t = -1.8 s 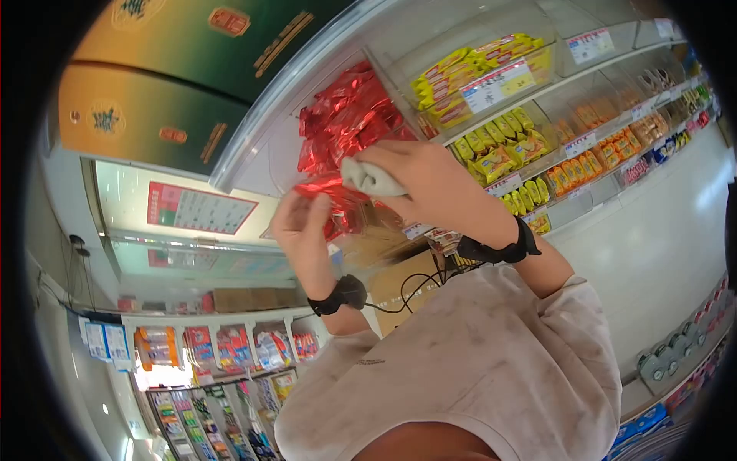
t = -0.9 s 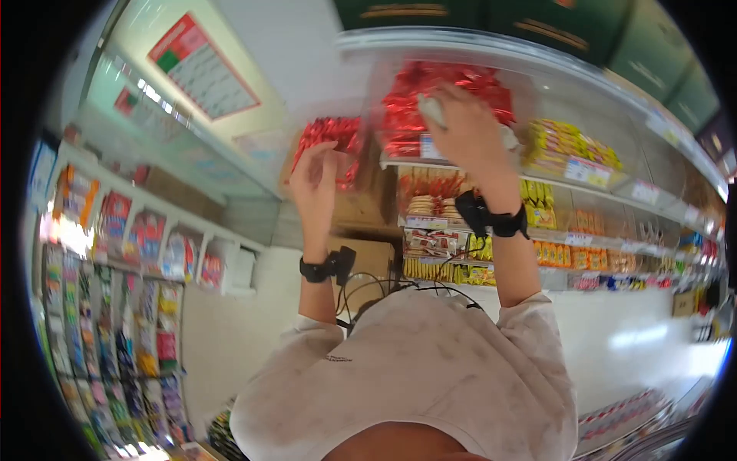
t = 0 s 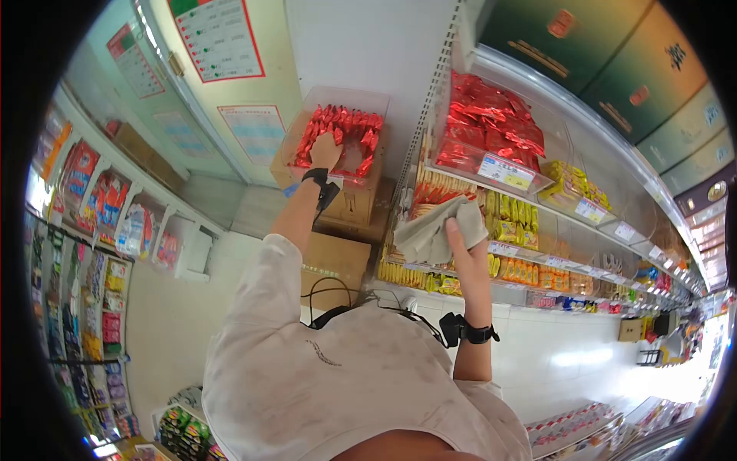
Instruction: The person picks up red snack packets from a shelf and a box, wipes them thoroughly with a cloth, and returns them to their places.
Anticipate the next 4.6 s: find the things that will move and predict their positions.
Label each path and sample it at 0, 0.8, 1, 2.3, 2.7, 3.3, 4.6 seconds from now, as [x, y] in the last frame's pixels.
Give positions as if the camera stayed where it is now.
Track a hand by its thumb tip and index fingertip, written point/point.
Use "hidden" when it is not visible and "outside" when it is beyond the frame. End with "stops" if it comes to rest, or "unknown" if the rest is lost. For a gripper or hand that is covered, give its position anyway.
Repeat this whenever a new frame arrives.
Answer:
gray cleaning cloth: [438, 232] [395, 191] [384, 200] [448, 209] [428, 198] [417, 199] [396, 221]
red foil snack packet: hidden [376, 181] [370, 187] [423, 203] [418, 195] [388, 209] [373, 194]
left hand: [340, 144]/[331, 142] [359, 202]/[353, 192] [358, 217]/[347, 198] [418, 207]/[415, 181] [421, 208]/[419, 183] [374, 208]/[371, 199] [346, 187]/[356, 197]
right hand: [453, 222]/[451, 211] [427, 182]/[386, 176] [377, 206]/[371, 184] [439, 203]/[436, 196] [437, 197]/[417, 192] [401, 196]/[401, 192] [384, 213]/[384, 208]

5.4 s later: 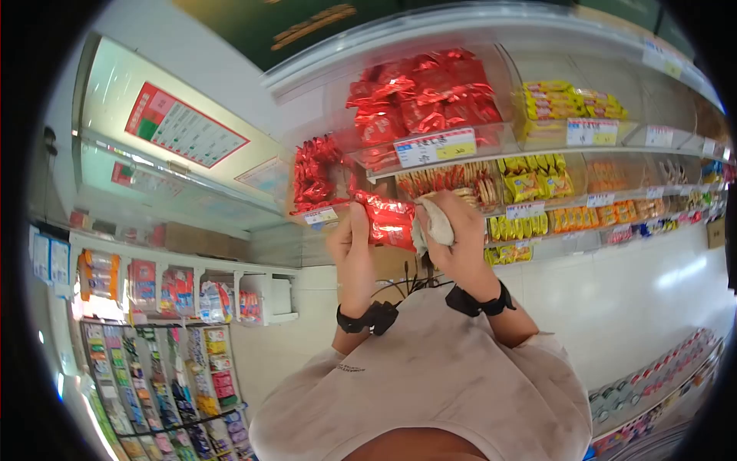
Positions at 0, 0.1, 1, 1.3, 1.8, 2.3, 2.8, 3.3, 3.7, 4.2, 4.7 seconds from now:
gray cleaning cloth: [433, 222] [457, 215] [555, 184] [531, 177] [452, 114] [465, 242] [398, 270] [365, 257] [446, 236] [461, 253] [426, 247]
red foil snack packet: [387, 220] [408, 212] [455, 105] [449, 92] hidden hidden hidden hidden hidden hidden hidden
red foil snack packet: hidden hidden hidden hidden hidden hidden [284, 191] [333, 270] [399, 276] [441, 267] [414, 263]
left hand: [351, 210]/[376, 212] [370, 210]/[384, 208] [430, 135]/[424, 112] [466, 149]/[480, 113] [309, 223]/[314, 220] [316, 176]/[310, 177] [279, 199]/[280, 199] [309, 275]/[313, 270] [381, 270]/[374, 262] [422, 281]/[399, 267] [425, 276]/[413, 256]
right hand: [421, 211]/[420, 201] [446, 206]/[445, 192] [561, 173]/[561, 167] [524, 184]/[539, 149] [430, 116]/[452, 107] [471, 239]/[483, 221] [399, 257]/[404, 260] [346, 256]/[350, 248] [442, 243]/[445, 220] [447, 266]/[444, 251] [428, 259]/[419, 240]

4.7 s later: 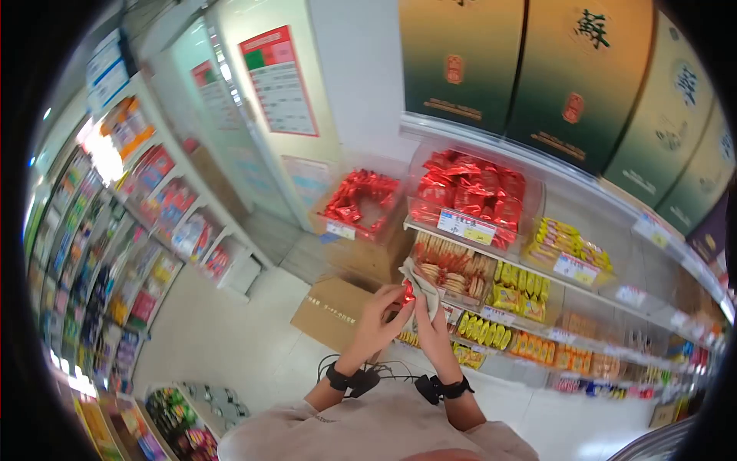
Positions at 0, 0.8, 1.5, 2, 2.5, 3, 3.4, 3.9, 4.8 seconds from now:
gray cleaning cloth: [423, 288] [389, 291] [332, 272] [331, 276] [333, 283] [357, 283] [373, 274] [342, 281] [370, 280]
red foil snack packet: [408, 294] [359, 284] [324, 262] [306, 270] [314, 269] [328, 269] [302, 262] [310, 272] [308, 263]
left hand: [411, 306]/[410, 289] [353, 284]/[356, 271] [325, 265]/[335, 264] [289, 258]/[295, 243] [303, 258]/[317, 259] [312, 261]/[319, 263] [295, 255]/[302, 254] [305, 271]/[313, 259] [305, 268]/[310, 247]
right hand: [421, 296]/[418, 282] [368, 286]/[379, 278] [328, 276]/[331, 255] [321, 267]/[332, 257] [317, 283]/[332, 270] [345, 279]/[353, 273] [369, 265]/[385, 260] [326, 276]/[333, 277] [359, 277]/[371, 273]

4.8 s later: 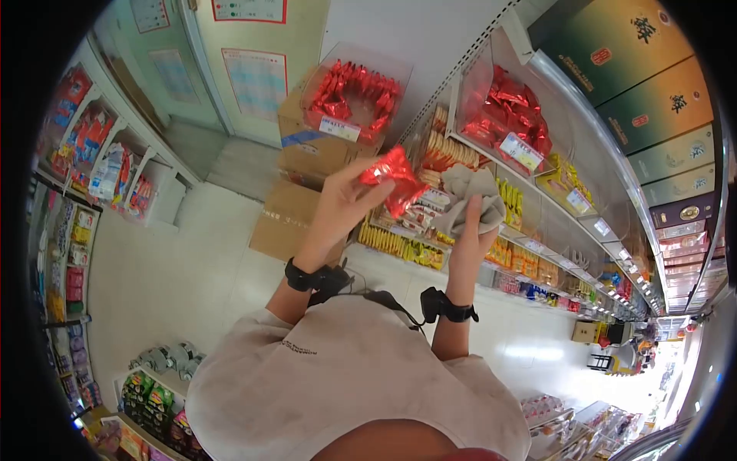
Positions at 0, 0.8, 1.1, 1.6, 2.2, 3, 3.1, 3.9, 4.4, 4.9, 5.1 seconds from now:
gray cleaning cloth: [472, 201] [523, 214] [550, 234] [549, 250] [553, 251] [553, 145] [538, 171] [440, 192] [381, 170] [397, 184] [402, 176]
red foil snack packet: [391, 180] [501, 219] [527, 232] [543, 236] [548, 123] hidden hidden hidden hidden hidden hidden
red foil snack packet: hidden hidden hidden hidden hidden hidden hidden [346, 83] [345, 180] [365, 182] [373, 174]
left hand: [390, 187]/[391, 159] [500, 222]/[501, 199] [519, 226]/[522, 212] [545, 228]/[550, 204] [549, 123]/[547, 118] [335, 110]/[334, 106] [329, 101]/[326, 97] [334, 90]/[333, 90] [330, 186]/[329, 170] [349, 194]/[345, 171] [374, 202]/[368, 174]
right hand: [464, 198]/[465, 192] [521, 213]/[521, 196] [546, 227]/[551, 218] [543, 251]/[548, 234] [554, 245]/[554, 238] [560, 142]/[560, 129] [546, 173]/[542, 163] [456, 185]/[443, 183] [365, 169]/[367, 160] [388, 173]/[393, 164] [397, 174]/[397, 165]

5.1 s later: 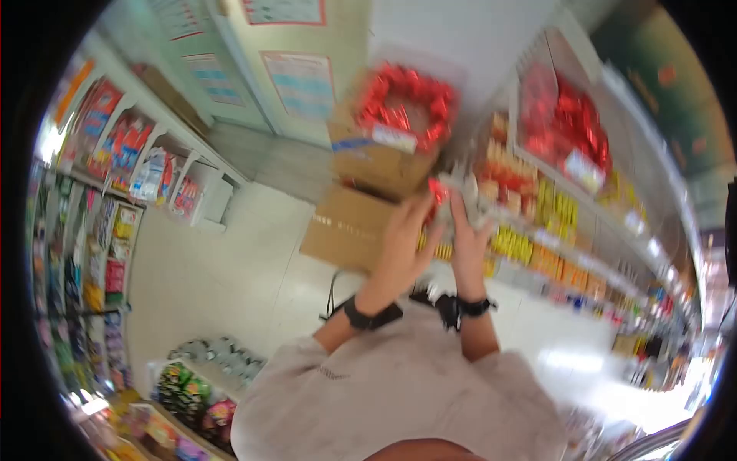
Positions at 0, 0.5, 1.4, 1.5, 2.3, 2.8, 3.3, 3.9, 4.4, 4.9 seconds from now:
gray cleaning cloth: [465, 198] [475, 209] [506, 215] [501, 211] [489, 238] [546, 230] [599, 228] [578, 242] [603, 253] [635, 182]
red foil snack packet: [435, 196] [449, 209] [461, 207] [460, 198] [476, 214] [521, 210] [563, 224] [575, 197] [596, 237] [623, 161]
left hand: [436, 227]/[431, 197] [461, 222]/[458, 201] [450, 200]/[450, 191] [451, 195]/[448, 189] [474, 206]/[477, 196] [516, 210]/[512, 196] [561, 230]/[562, 211] [574, 202]/[564, 197] [604, 233]/[604, 220] [610, 162]/[617, 146]
right hand: [461, 197]/[460, 185] [482, 200]/[465, 189] [509, 204]/[506, 190] [511, 203]/[505, 191] [481, 223]/[477, 209] [541, 214]/[539, 205] [597, 226]/[596, 213] [569, 240]/[586, 210] [595, 250]/[594, 239] [621, 195]/[646, 165]

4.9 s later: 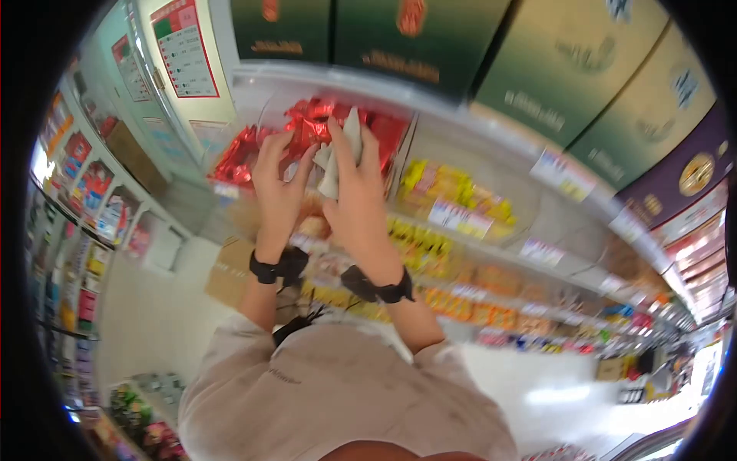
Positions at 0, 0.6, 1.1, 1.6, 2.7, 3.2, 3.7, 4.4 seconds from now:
gray cleaning cloth: [342, 154] [302, 143] [283, 142] [259, 222] [179, 213] [189, 221] [179, 233] [230, 241]
red foil snack packet: [304, 138] [285, 130] hidden hidden hidden hidden hidden hidden
red foil snack packet: hidden hidden hidden hidden [159, 221] [173, 227] [189, 227] [215, 228]
left hand: [311, 149]/[300, 125] [285, 119]/[284, 107] [227, 164]/[228, 160] [246, 164]/[248, 160] [151, 223]/[150, 211] [166, 236]/[170, 225] [173, 237]/[175, 232] [187, 237]/[187, 222]
right hand: [333, 182]/[336, 122] [307, 153]/[295, 116] [282, 132]/[291, 129] [259, 215]/[279, 203] [177, 205]/[179, 200] [181, 215]/[188, 212] [172, 238]/[181, 219] [218, 239]/[231, 228]

